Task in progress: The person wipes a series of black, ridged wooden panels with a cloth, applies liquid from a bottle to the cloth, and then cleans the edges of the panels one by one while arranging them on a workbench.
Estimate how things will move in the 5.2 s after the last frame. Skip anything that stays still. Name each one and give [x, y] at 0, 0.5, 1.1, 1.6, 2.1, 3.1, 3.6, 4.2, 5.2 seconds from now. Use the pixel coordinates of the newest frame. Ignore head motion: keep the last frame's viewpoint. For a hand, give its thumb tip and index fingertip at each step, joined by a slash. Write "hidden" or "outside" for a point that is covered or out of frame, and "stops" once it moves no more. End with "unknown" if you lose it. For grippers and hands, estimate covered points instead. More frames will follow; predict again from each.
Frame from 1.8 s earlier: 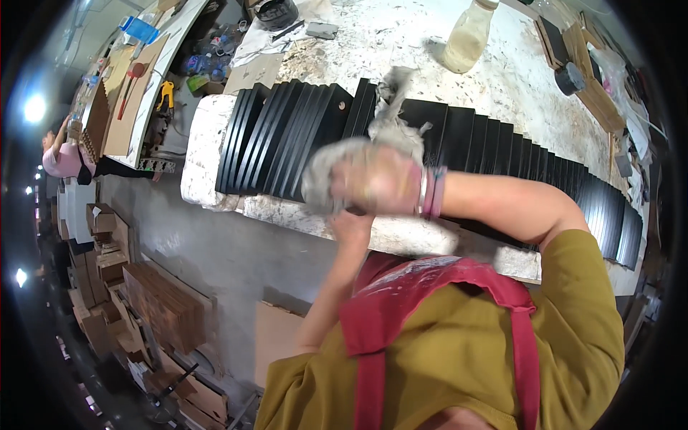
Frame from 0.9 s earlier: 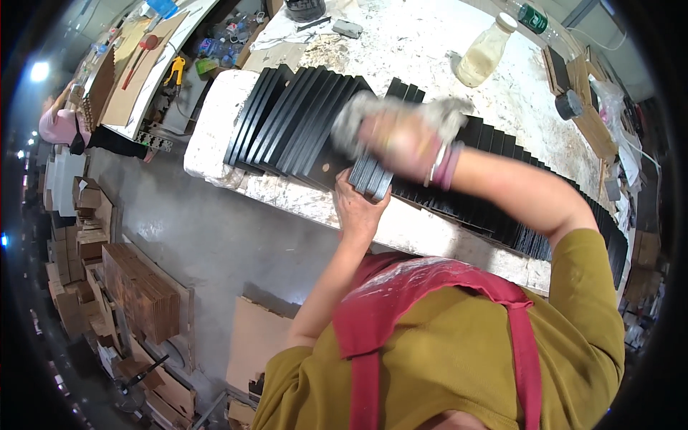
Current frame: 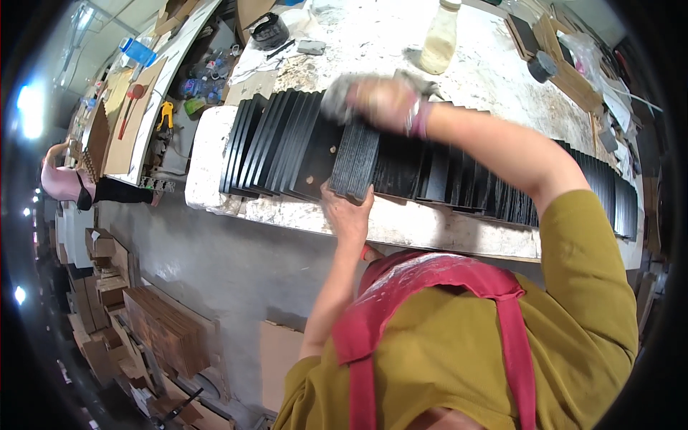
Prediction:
stained grey cloth: [355, 95] [499, 100] [483, 101] [446, 92] [424, 113] [403, 81] [413, 90] [397, 184] [516, 81]
bundle of black wooden panels: hidden [410, 150] [405, 136] [393, 141] [400, 152] [400, 148] [391, 153] [393, 134] [410, 133]
left hand: [371, 189]/[331, 178] [414, 235]/[390, 194] [403, 194]/[379, 163] [406, 202]/[351, 184] [408, 203]/[372, 180] [410, 191]/[373, 171] [408, 190]/[367, 173] [407, 194]/[369, 174] [442, 54]/[415, 22]
right hand: [366, 103]/[354, 101] [503, 97]/[499, 83] [484, 100]/[481, 89] [448, 104]/[444, 86] [405, 141]/[393, 138] [410, 110]/[400, 105] [418, 111]/[403, 106] [419, 190]/[407, 180] [548, 84]/[527, 70]

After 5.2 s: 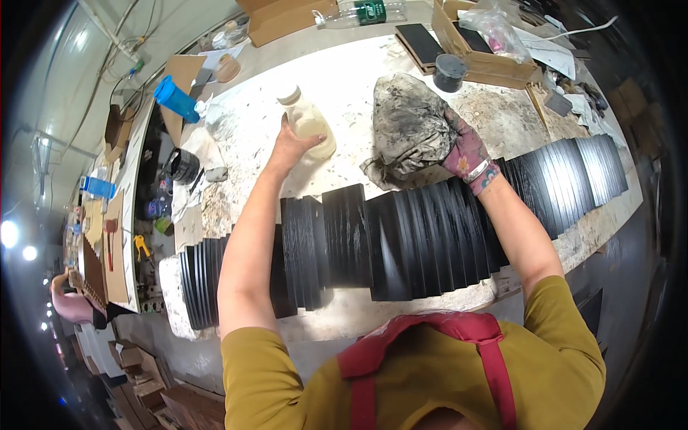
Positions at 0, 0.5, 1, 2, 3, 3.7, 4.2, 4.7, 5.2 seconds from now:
stained grey cloth: [409, 127] [407, 128] [409, 140] [393, 130] [294, 237] [271, 213] [341, 171] [435, 170] [429, 172]
bottle of yellowish liquid: [308, 125] [343, 129] [319, 101] [306, 110] stops
bundle of black wooden panels: [304, 253] [304, 253] [304, 253] [304, 253] [324, 266] [320, 255] [302, 250] [288, 260] [286, 252]
left hand: [323, 135]/[290, 108] [336, 136]/[367, 112] [314, 102]/[347, 85] [286, 269]/[243, 237] [340, 282]/[300, 281] [339, 281]/[298, 282] [325, 290]/[286, 294] [347, 304]/[331, 286] [345, 285]/[324, 253]
right hand: [448, 109]/[420, 103] [439, 122]/[417, 114] [436, 130]/[415, 120] [428, 120]/[406, 114] [302, 259]/[290, 264] [285, 234]/[271, 239] [344, 162]/[337, 147] [446, 163]/[435, 146] [440, 172]/[431, 155]

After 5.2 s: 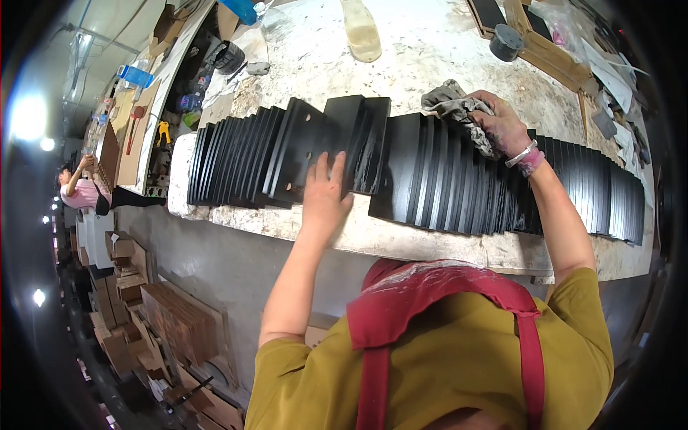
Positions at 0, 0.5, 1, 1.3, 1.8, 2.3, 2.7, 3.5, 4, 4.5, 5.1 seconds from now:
stained grey cloth: [460, 112] [507, 101] [525, 135] [522, 143] [480, 150] [431, 115] [426, 115] [337, 72] [345, 105] [328, 138] [340, 91]
bundle of black wooden panels: [355, 145] [368, 143] [399, 166] [406, 168] [373, 149] [344, 147] [347, 144] [347, 149] [348, 154] [346, 157] [350, 152]
glossy black wooden panel: hidden hidden hidden hidden [447, 179] [388, 171] stops
left hand: [347, 193]/[338, 152] [375, 162]/[353, 131] [416, 192]/[391, 146] [436, 207]/[421, 155] [374, 182]/[338, 139] [331, 198]/[303, 174] [324, 168]/[315, 159] [368, 191]/[315, 180] [368, 191]/[319, 181] [373, 193]/[319, 180] [373, 191]/[324, 178]
right hand: [471, 114]/[466, 98] [535, 112]/[528, 81] [544, 146]/[539, 124] [537, 152]/[532, 135] [483, 161]/[474, 148] [387, 153]/[384, 148] [390, 153]/[387, 149] [334, 107]/[325, 98] [340, 140]/[329, 136] [326, 159]/[306, 150] [337, 116]/[326, 112]

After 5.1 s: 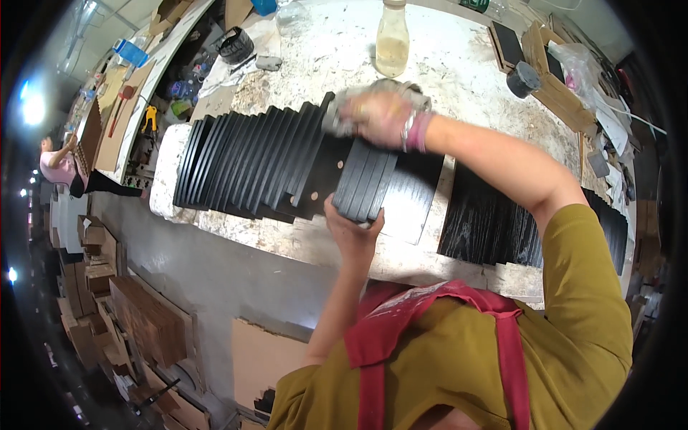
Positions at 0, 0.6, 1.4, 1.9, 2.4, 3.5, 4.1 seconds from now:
stained grey cloth: [365, 105] [369, 87] [396, 117] [393, 109] [404, 138] [452, 128] [438, 156]
left hand: [382, 214]/[333, 196] [380, 215]/[329, 197] [375, 216]/[325, 200] [379, 215]/[327, 198] [380, 212]/[328, 196] [368, 220]/[314, 198] [397, 130]/[402, 104]
right hand: [358, 131]/[346, 125] [374, 102]/[365, 89] [385, 132]/[375, 124] [402, 134]/[393, 127] [401, 165]/[390, 162] [446, 114]/[449, 97] [394, 147]/[414, 146]

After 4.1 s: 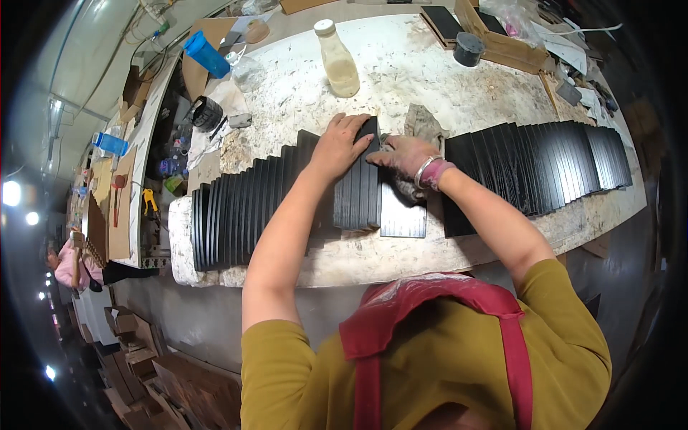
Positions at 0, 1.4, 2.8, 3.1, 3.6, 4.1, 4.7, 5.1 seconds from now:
stained grey cloth: [414, 150] [377, 158] [399, 107] [382, 128] [390, 124] [407, 123] [516, 155] [582, 220]
bundle of black wooden panels: [358, 177] [336, 183] stops
black wooden panel with holes: hidden [390, 196] [388, 179] [384, 185] [383, 187] [379, 181] [368, 181] [373, 177]
glossy black wooden panel: [404, 199] [404, 199] [404, 199] [404, 199] [404, 199] [404, 199] [404, 199] [423, 188]
left hand: [369, 142]/[366, 117] [394, 221]/[382, 188] [389, 221]/[378, 186] [388, 222]/[376, 190] [388, 224]/[375, 194] [389, 224]/[368, 189] [372, 207]/[375, 195] [420, 241]/[423, 196]
right hand: [371, 157]/[391, 150] [377, 173]/[372, 166] [383, 122]/[376, 120] [383, 152]/[376, 150] [375, 157]/[370, 157] [402, 107]/[403, 90] [542, 144]/[533, 128] [614, 207]/[602, 189]

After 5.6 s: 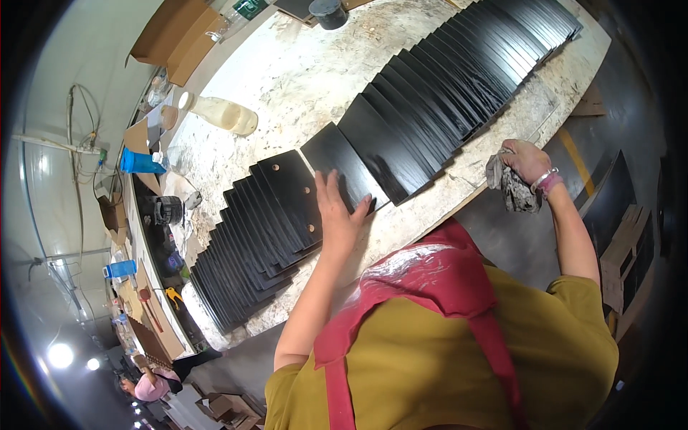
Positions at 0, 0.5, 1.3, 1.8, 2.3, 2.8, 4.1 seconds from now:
stained grey cloth: [514, 183] [511, 181] [511, 185] [514, 182] [547, 129] [549, 112] [518, 106]
large stack of black wooden panels: [419, 116] [419, 116] [419, 116] [419, 116] [419, 116] [435, 96] [403, 121]
left hand: [365, 199]/[337, 173] [349, 173]/[319, 160] [337, 180]/[326, 164] [327, 191]/[315, 168] [320, 192]/[317, 177] [323, 181]/[319, 173] [335, 170]/[342, 169]
right hand: [503, 156]/[505, 146] [501, 155]/[505, 152] [500, 159]/[500, 153] [501, 160]/[495, 151] [554, 93]/[547, 87] [546, 67]/[541, 58] [476, 81]/[456, 64]

